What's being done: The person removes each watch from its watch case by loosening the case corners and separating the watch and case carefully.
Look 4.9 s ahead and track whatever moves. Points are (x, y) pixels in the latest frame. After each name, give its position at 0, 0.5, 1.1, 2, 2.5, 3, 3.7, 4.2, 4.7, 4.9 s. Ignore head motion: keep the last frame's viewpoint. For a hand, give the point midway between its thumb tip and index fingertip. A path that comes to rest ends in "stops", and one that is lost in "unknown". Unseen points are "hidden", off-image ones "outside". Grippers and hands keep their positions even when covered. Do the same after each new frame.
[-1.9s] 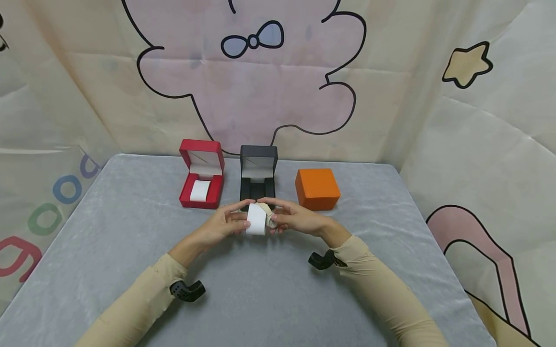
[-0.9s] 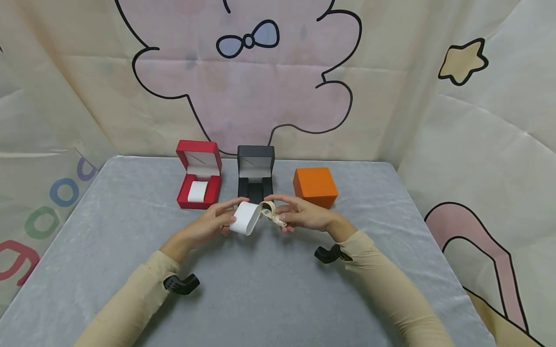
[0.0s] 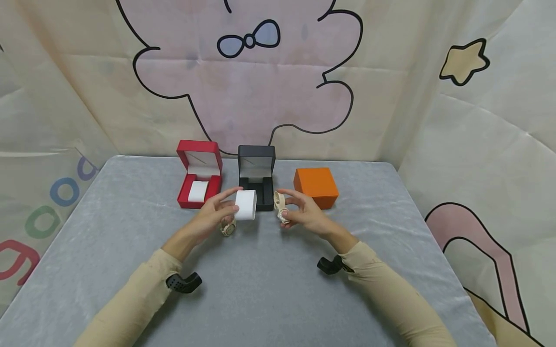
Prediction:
white watch cushion: (246, 204) (249, 197) (251, 192) (253, 189) (253, 187) (256, 186) (258, 188) stops
cream strap wristwatch: (281, 207) (282, 211) (284, 216) stops
left hand: (244, 198) (246, 190) (249, 185) (251, 183) (253, 180) (256, 181) (257, 183) stops
right hand: (282, 203) (284, 208) (286, 212) stops

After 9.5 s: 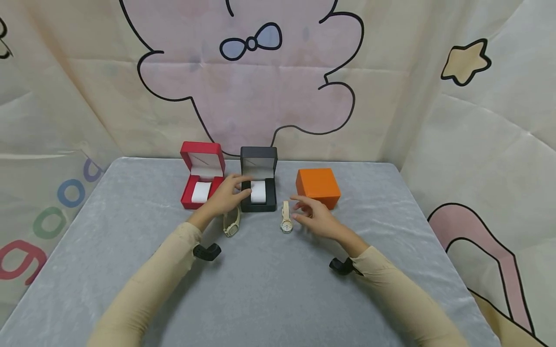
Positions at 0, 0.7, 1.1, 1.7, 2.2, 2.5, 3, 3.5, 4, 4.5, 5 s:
left hand: (255, 185) (272, 187) (283, 187) (299, 186) (305, 180) (309, 179) (317, 185) (317, 185) (318, 185) (318, 183) (319, 179)
right hand: (295, 207) (325, 198) (342, 190) (344, 192) (341, 199) (339, 199) (334, 200) (334, 203) stops

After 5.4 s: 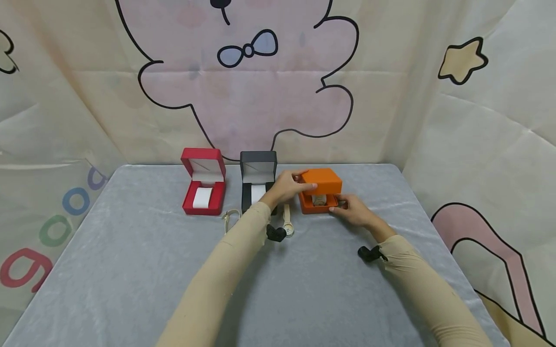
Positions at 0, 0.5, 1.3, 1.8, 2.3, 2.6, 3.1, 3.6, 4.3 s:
left hand: (317, 177) (316, 170) (314, 161) (306, 155) (305, 158) (305, 163) (305, 172) (310, 180) (322, 188)

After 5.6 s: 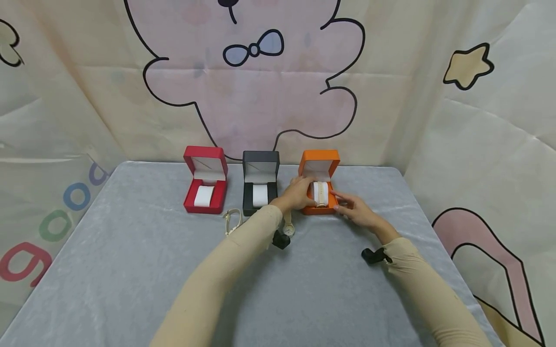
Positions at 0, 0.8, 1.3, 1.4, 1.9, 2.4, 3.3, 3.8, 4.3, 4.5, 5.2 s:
white watch cushion: (321, 194) (322, 194) (324, 187) (322, 184) (320, 186) (317, 192) (318, 200) (315, 204) (313, 209) (312, 211) (315, 214)
cream strap wristwatch: (321, 195) (324, 195) (327, 188) (325, 187) (321, 190) (319, 196) (319, 204) (316, 208) (314, 213) (314, 215) (317, 218)
left hand: (322, 192) (327, 193) (327, 185) (326, 182) (322, 183) (318, 188) (318, 195) (315, 199) (312, 203) (311, 205) (314, 208)
right hand: (337, 200) (337, 200) (338, 201) (338, 201) (337, 201) (337, 200) (343, 197) (340, 199) (328, 207) (323, 210) (317, 214)

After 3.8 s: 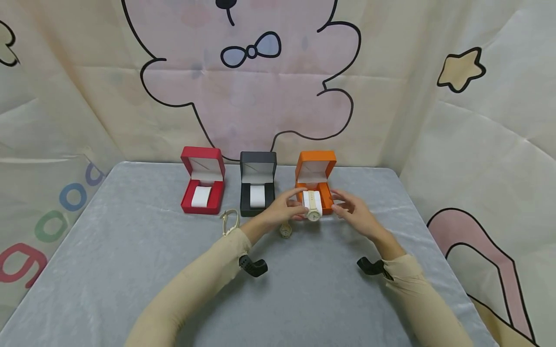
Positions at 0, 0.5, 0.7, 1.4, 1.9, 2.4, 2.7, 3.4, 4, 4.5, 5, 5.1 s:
white watch cushion: (312, 204) (310, 209) (308, 211) (312, 214) (311, 216) (309, 217) (307, 218) (308, 215) (308, 217) (307, 216) (306, 214) (305, 211)
cream strap wristwatch: (313, 208) (311, 213) (311, 215) (314, 218) (314, 219) (314, 220) (315, 220) (320, 214) (320, 214) (322, 210) (325, 207) (327, 207)
left hand: (311, 199) (309, 204) (308, 206) (311, 209) (311, 211) (309, 213) (307, 214) (308, 210) (307, 212) (305, 212) (304, 208) (303, 206)
right hand: (336, 199) (325, 207) (319, 210) (314, 214) (312, 216) (312, 218) (312, 219) (315, 215) (319, 211) (320, 211) (327, 205) (330, 205)

